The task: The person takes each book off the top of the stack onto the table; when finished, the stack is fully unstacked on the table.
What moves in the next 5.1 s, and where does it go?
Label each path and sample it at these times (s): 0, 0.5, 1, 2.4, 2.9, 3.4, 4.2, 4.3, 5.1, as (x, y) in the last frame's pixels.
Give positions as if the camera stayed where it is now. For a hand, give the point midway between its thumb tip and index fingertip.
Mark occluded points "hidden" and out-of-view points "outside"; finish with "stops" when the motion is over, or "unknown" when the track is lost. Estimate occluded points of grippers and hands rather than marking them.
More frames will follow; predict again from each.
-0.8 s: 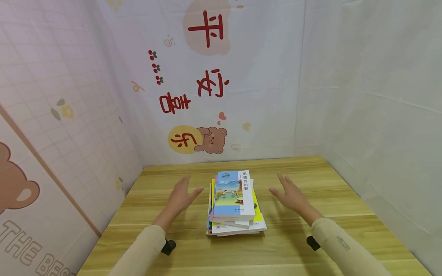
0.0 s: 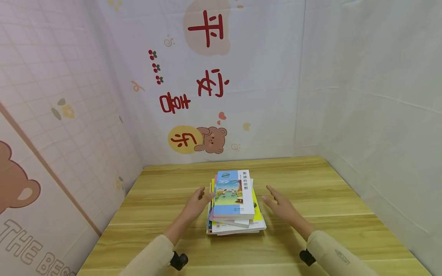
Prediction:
blue book with landscape cover: (233, 193) (233, 193) (234, 193) (222, 192) (199, 180) (170, 177) (159, 185) stops
left hand: (208, 191) (214, 200) (218, 205) (203, 203) (181, 190) (154, 186) (139, 186) (140, 185) (175, 183)
right hand: (266, 193) (259, 206) (257, 210) stops

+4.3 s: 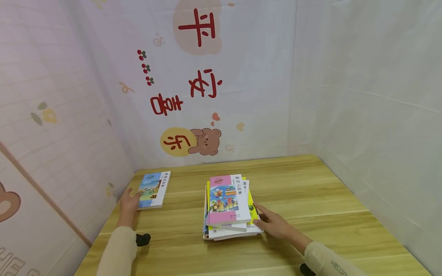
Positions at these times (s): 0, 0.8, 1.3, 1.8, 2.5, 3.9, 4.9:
pink book with colorful cover: (229, 199) (229, 199) (229, 199) (229, 199) (229, 202) (219, 200) (189, 180)
left hand: (132, 191) (169, 188) (192, 195) (205, 206) (214, 214) (202, 208) (172, 191)

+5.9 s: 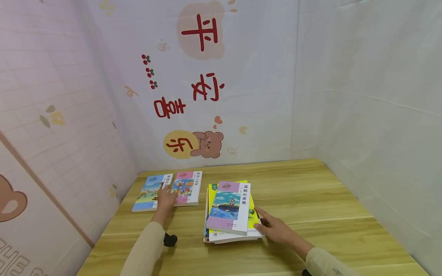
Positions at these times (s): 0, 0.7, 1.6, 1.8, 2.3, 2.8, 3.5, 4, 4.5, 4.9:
lilac book with whale cover: (229, 206) (229, 206) (229, 206) (229, 206) (229, 209) (229, 208) (223, 212) (220, 211) (200, 207) (181, 217)

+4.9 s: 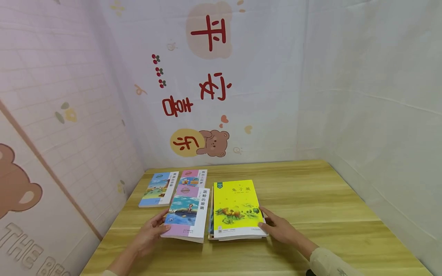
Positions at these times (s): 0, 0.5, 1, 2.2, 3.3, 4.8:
lilac book with whale cover: (187, 212) (153, 232) hidden (142, 230) stops
yellow book: (238, 208) (238, 208) (238, 208) (238, 208) (235, 209) (221, 209)
left hand: (168, 219) (134, 240) unknown

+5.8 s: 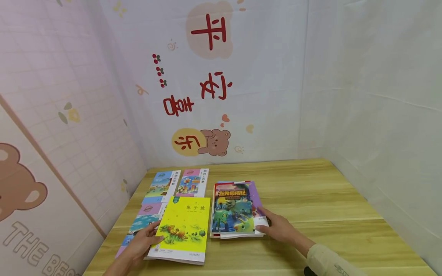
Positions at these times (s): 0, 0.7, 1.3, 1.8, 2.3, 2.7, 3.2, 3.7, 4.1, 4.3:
dark green comic book: (233, 208) (233, 208) (233, 208) (233, 208) (233, 208) (233, 208) (234, 208) (239, 206) (244, 205) (244, 205)
left hand: (162, 232) (168, 234) (181, 216) (193, 215) (193, 211) (207, 213) (213, 215) (221, 214) (225, 215) (225, 217)
right hand: (258, 219) (260, 217) (260, 218) (260, 218) (260, 218) (261, 212) stops

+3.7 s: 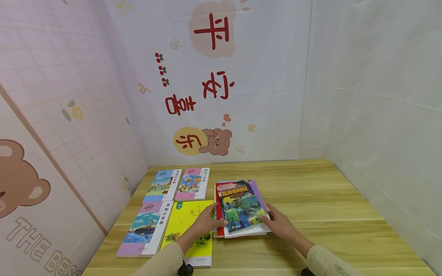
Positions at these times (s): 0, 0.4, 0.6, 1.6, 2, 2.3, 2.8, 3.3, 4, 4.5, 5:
dark green comic book: (241, 205) (244, 204) (244, 204) (258, 196) (272, 178) (280, 178) (272, 177) stops
right hand: (264, 211) (265, 212) (265, 213) (280, 200) (291, 186) (296, 184) (287, 183) (281, 183) (267, 200) (268, 210) (267, 215)

